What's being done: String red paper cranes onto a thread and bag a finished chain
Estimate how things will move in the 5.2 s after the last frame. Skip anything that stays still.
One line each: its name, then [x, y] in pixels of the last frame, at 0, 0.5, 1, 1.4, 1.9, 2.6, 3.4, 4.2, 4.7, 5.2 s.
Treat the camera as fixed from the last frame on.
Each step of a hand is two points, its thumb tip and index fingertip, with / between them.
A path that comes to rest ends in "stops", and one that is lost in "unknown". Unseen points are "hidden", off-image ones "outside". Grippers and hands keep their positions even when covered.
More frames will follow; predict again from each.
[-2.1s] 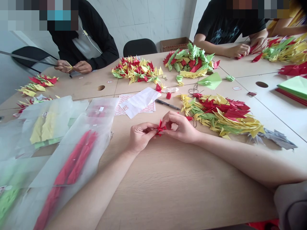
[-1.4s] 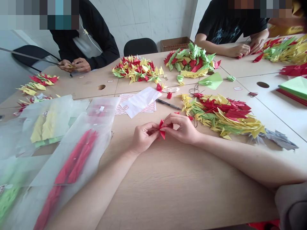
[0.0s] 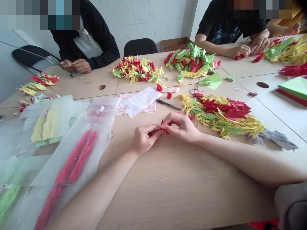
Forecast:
left hand: [164, 132]/[164, 133] [161, 129]/[162, 129] [163, 131]/[164, 132] [163, 131]/[164, 134] [160, 127]/[162, 128] [159, 126]/[161, 133] [162, 130]/[160, 131] [160, 127]/[159, 127] [160, 127]/[159, 129] [160, 129]/[159, 123]
right hand: [163, 128]/[164, 128] [163, 131]/[163, 121] [164, 128]/[161, 128] [167, 123]/[164, 125] [164, 126]/[166, 123] [162, 128]/[164, 129] [163, 128]/[164, 128] [163, 126]/[163, 126] [164, 122]/[162, 127] [163, 123]/[164, 125]

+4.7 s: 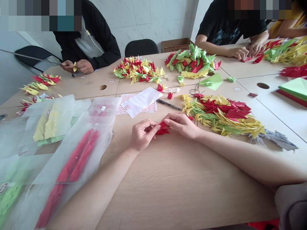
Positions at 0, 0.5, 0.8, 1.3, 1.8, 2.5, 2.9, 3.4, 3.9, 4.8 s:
string of red paper cranes: [163, 128] [163, 128] [166, 124] [168, 122] [161, 124] [159, 128] [159, 128] [159, 129] [158, 131] [154, 131]
left hand: [161, 127]/[160, 129] [161, 129]/[160, 123] [163, 131]/[161, 129] [159, 132]/[160, 129] [156, 135]/[157, 133] [153, 139]/[164, 133] [154, 140]/[166, 135] [155, 140]/[165, 137] [156, 141]/[163, 135] [155, 120]/[160, 133]
right hand: [164, 122]/[162, 127] [164, 123]/[164, 125] [168, 115]/[167, 118] [169, 112]/[168, 117] [165, 121]/[164, 122] [165, 124]/[163, 125] [165, 125]/[162, 126] [164, 128]/[162, 133] [163, 129]/[161, 129] [164, 126]/[162, 127]

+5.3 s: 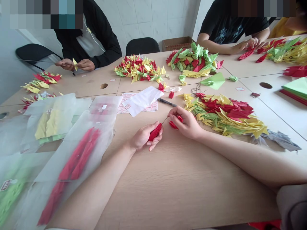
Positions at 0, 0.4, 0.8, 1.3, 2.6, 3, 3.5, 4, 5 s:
string of red paper cranes: [156, 131] [157, 132] [160, 132] [158, 130] [165, 118] [164, 119] [164, 125] [167, 131] [173, 134]
left hand: [159, 122]/[161, 135] [160, 122]/[162, 137] [157, 120]/[170, 126] [162, 126]/[166, 118] [152, 117]/[156, 119] [155, 118]/[156, 120] [144, 113]/[144, 117] [159, 121]/[159, 119] [167, 131]/[166, 130]
right hand: [171, 116]/[171, 119] [172, 115]/[173, 117] [172, 114]/[171, 116] [169, 122]/[164, 118] [167, 121]/[168, 120] [168, 122]/[168, 122] [166, 129]/[163, 129] [165, 128]/[163, 127] [170, 118]/[168, 120]

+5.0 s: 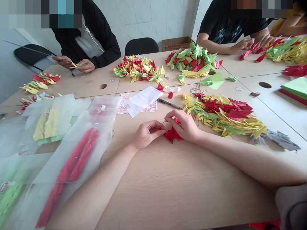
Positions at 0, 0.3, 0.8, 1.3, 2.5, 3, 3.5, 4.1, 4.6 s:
string of red paper cranes: [172, 135] [169, 145] [157, 149] [154, 148] stops
left hand: [167, 132]/[166, 130] [167, 136]/[167, 137] [163, 130]/[162, 130] [161, 130]/[160, 128] [159, 121]/[159, 126] [163, 124]/[162, 125] [161, 122]/[160, 124] [159, 123]/[159, 126] [165, 126]/[164, 124]

